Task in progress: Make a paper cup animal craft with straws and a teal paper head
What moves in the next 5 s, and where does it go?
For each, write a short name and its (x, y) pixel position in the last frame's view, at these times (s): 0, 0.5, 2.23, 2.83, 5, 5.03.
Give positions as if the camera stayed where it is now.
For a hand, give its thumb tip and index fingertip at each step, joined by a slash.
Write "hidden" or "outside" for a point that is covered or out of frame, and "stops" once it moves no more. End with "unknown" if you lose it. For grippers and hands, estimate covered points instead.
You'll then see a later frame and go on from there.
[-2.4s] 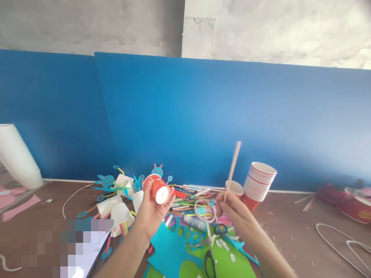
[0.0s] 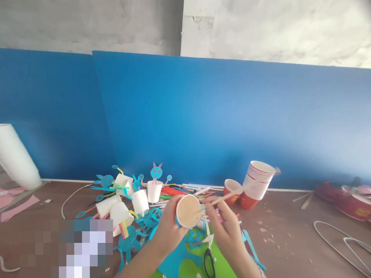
red paper cup: (188, 212) (190, 215) (193, 223) (173, 206) (184, 245) (184, 245)
wooden chopstick: (232, 194) (217, 212) (197, 225) (180, 199) hidden hidden
left hand: (191, 220)/(188, 199) (199, 224)/(192, 204) (203, 233)/(192, 205) (189, 218)/(186, 197) (183, 269)/(181, 222) (183, 268)/(182, 225)
right hand: (207, 203)/(202, 205) (200, 208)/(201, 218) (205, 223)/(205, 224) (182, 221)/(178, 229) (187, 230)/(184, 236) (186, 233)/(184, 238)

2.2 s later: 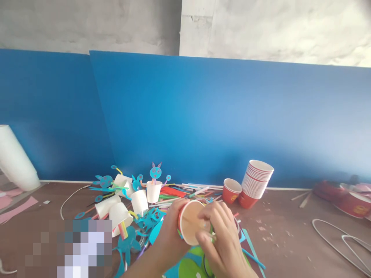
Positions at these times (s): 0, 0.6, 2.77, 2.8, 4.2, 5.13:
red paper cup: (192, 222) (172, 206) (183, 244) (184, 245) (183, 248) (183, 248)
wooden chopstick: (196, 225) (179, 198) hidden hidden (196, 239) (196, 239)
left hand: (203, 233)/(191, 205) (188, 217)/(185, 197) (182, 269)/(180, 222) (182, 268)/(181, 224) (178, 200)/(178, 199) (179, 201)/(181, 206)
right hand: (204, 222)/(203, 223) (181, 221)/(178, 229) (187, 230)/(184, 236) (186, 232)/(183, 237) (186, 203)/(183, 203) (184, 205)/(180, 207)

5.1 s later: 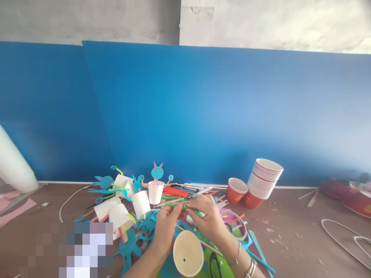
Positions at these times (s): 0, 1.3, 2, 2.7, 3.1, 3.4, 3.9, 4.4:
green straw: (173, 205) (171, 205) (168, 215) stops
blue straw: hidden hidden (182, 185) (182, 204) stops
left hand: (183, 203)/(185, 208) (170, 196)/(172, 200) (170, 195)/(174, 199) (179, 197)/(172, 209) (180, 198)/(178, 209) (178, 196)/(174, 208) (180, 198)/(175, 209) (181, 199)/(181, 205)
right hand: (188, 207)/(184, 209) (207, 195)/(207, 204) (187, 189)/(186, 190) (182, 203)/(178, 209) (184, 203)/(181, 208) (184, 204)/(182, 204) (183, 204)/(181, 207) (183, 204)/(181, 210)

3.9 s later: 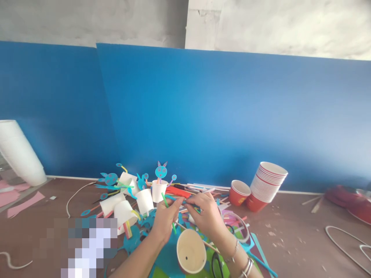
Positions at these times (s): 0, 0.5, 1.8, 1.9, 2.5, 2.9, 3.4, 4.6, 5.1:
green straw: (169, 213) (170, 214) (170, 213) (168, 213) (171, 215) (170, 215) (171, 215) (178, 199) (178, 200)
left hand: (184, 197)/(179, 207) (185, 198)/(184, 205) (184, 197)/(184, 202) (182, 196)/(182, 202) (185, 199)/(184, 201) (184, 200)/(183, 201) (186, 200)/(186, 199) (173, 190)/(179, 189) (181, 194)/(184, 198)

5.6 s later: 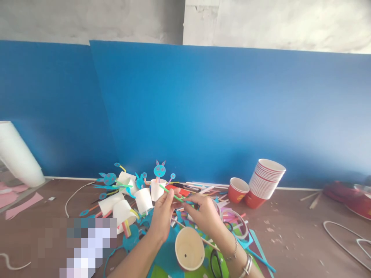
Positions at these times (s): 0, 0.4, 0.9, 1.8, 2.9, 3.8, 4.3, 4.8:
green straw: (176, 197) (173, 205) (176, 200) (199, 202) (158, 200) (156, 200) (162, 201) (168, 204)
blue straw: (189, 204) (194, 204) (185, 207) (200, 202) (160, 202) (158, 202) (164, 201) (178, 212)
pale pink straw: hidden hidden hidden hidden hidden hidden (181, 183) (180, 212)
left hand: (174, 189)/(179, 190) (174, 188)/(179, 186) (176, 188)/(181, 184) (183, 196)/(187, 194) (167, 183)/(168, 188) (165, 181)/(166, 185) (170, 187)/(171, 191) unknown
right hand: (185, 204)/(179, 204) (192, 190)/(188, 193) (185, 195)/(183, 199) (197, 186)/(191, 190) (196, 197)/(192, 202) (177, 200)/(177, 201) (191, 190)/(188, 191) (183, 203)/(177, 207)

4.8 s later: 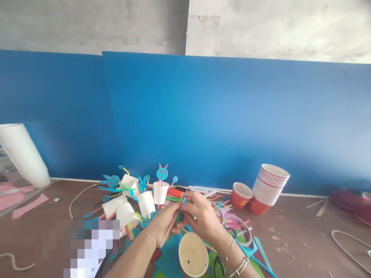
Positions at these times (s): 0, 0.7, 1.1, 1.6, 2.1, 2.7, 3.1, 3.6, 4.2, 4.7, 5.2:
green straw: (171, 208) (181, 213) (180, 217) (178, 223) (175, 222) (178, 219) (172, 209) (172, 209) (167, 207) (168, 206) (164, 202)
blue straw: (181, 216) (184, 216) (184, 217) (183, 223) (178, 225) (180, 221) (174, 209) (176, 208) (168, 209) (170, 208) (167, 203)
pale pink straw: (183, 216) (177, 231) (176, 231) (176, 235) (171, 234) (176, 231) (175, 227) (177, 222) hidden hidden hidden
right hand: (186, 207)/(180, 211) (188, 197)/(187, 190) (188, 199)/(190, 199) (185, 202)/(187, 200) (185, 203)/(190, 203) (186, 202)/(191, 202) (182, 205)/(187, 204) (181, 217)/(178, 223) (213, 216)/(208, 216) (208, 211)/(204, 218) unknown

